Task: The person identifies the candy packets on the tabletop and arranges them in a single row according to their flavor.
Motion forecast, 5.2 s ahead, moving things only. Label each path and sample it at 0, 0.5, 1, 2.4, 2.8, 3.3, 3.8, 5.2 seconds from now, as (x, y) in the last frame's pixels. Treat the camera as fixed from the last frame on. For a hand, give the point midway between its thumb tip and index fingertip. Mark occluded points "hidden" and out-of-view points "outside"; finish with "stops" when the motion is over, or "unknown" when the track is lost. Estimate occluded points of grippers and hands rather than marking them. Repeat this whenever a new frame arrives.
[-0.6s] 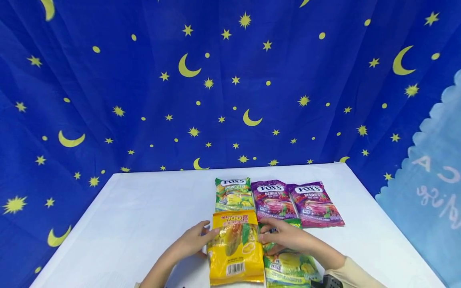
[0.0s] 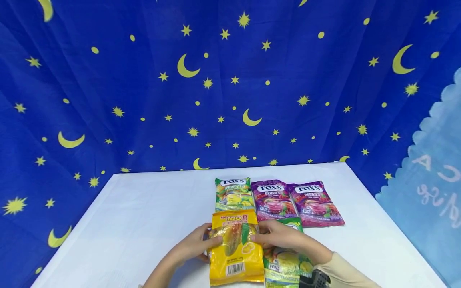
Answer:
yellow gummy candy packet: (236, 246) (235, 245) (232, 244) (224, 245) (209, 236) (193, 227) (179, 214) (170, 203)
left hand: (217, 232) (217, 230) (215, 231) (206, 227) (190, 220) (174, 214) (160, 203) (152, 192)
right hand: (247, 233) (248, 232) (247, 232) (242, 230) (226, 222) (211, 212) (195, 202) (185, 195)

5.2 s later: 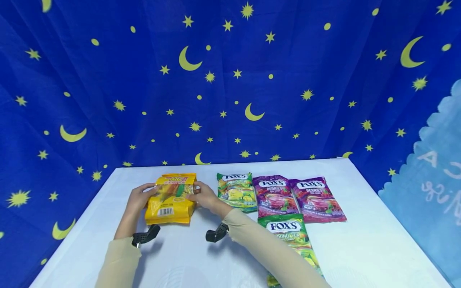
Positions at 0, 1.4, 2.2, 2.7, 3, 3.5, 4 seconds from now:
green Fox's Spring Tea packet: (237, 192) (237, 192) (234, 194) (233, 195) (232, 195) (232, 198) (233, 203)
left hand: (154, 187) (191, 174) (217, 190) (220, 192) (219, 192) (219, 194) (221, 199)
right hand: (187, 190) (216, 181) (246, 184) (247, 187) (246, 188) (247, 188) (249, 192)

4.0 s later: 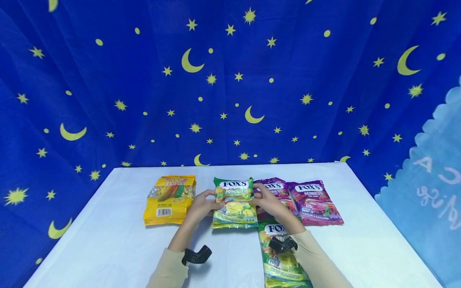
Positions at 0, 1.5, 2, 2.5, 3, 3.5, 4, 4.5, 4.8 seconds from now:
yellow gummy candy packet: (170, 200) (170, 200) (170, 200) (170, 200) (170, 200) (165, 197) stops
green Fox's Spring Tea packet: (234, 203) (234, 209) (234, 210) (231, 209) (218, 205) (211, 203) stops
left hand: (220, 200) (216, 205) (214, 204) (211, 204) (202, 198) (193, 194) (190, 195) (196, 202) (200, 200)
right hand: (248, 193) (249, 199) (248, 199) (245, 200) (229, 200) (220, 201) (216, 199) stops

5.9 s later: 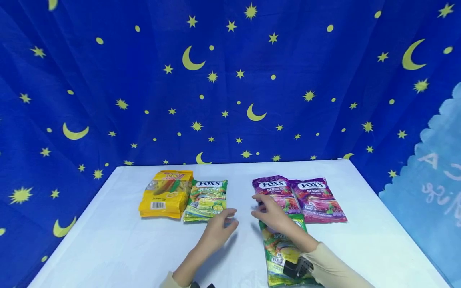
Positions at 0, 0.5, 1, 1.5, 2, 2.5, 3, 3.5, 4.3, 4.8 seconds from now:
green Fox's Spring Tea packet: (286, 250) (286, 250) (286, 250) (287, 248) (278, 247) (267, 238) (257, 228) (255, 227) (251, 217) (242, 203)
left hand: (235, 216) (250, 230) (257, 241) (263, 243) (262, 243) (252, 231) (242, 220) (239, 219) (234, 207) (225, 197)
right hand: (250, 205) (282, 213) (307, 232) (304, 243) (296, 245) (285, 232) (277, 222) (275, 220) (266, 208) (255, 199)

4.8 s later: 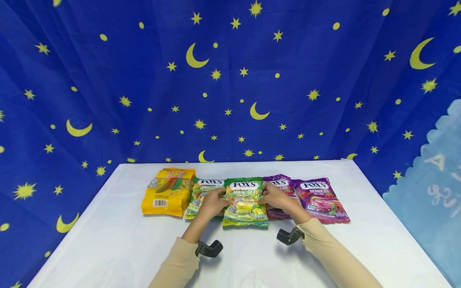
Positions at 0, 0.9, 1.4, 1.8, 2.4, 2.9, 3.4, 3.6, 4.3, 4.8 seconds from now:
green Fox's Spring Tea packet: (245, 202) (242, 198) (243, 198) (243, 198) (242, 191) stops
purple Fox's Berries packet: (282, 190) (282, 190) (282, 190) (282, 190) (282, 190) (284, 195) (285, 196) (286, 197) (288, 197) (278, 200)
left hand: (227, 196) (225, 193) (225, 194) (224, 194) (241, 190) (262, 189) (263, 192) (264, 194) (267, 193) (255, 197)
right hand: (257, 198) (254, 193) (254, 193) (255, 193) (279, 188) (297, 191) (295, 193) (295, 194) (297, 192) (288, 195)

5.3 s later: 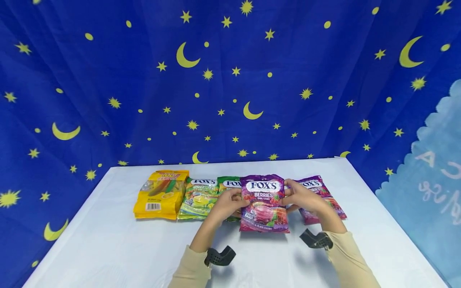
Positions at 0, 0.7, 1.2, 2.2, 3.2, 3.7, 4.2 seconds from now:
purple Fox's Berries packet: (264, 203) (262, 204) (262, 205) (268, 205) (274, 200) stops
left hand: (246, 197) (245, 197) (246, 198) (249, 198) (255, 196) (255, 194) (262, 192)
right hand: (278, 196) (276, 193) (276, 195) (282, 195) (287, 192) stops

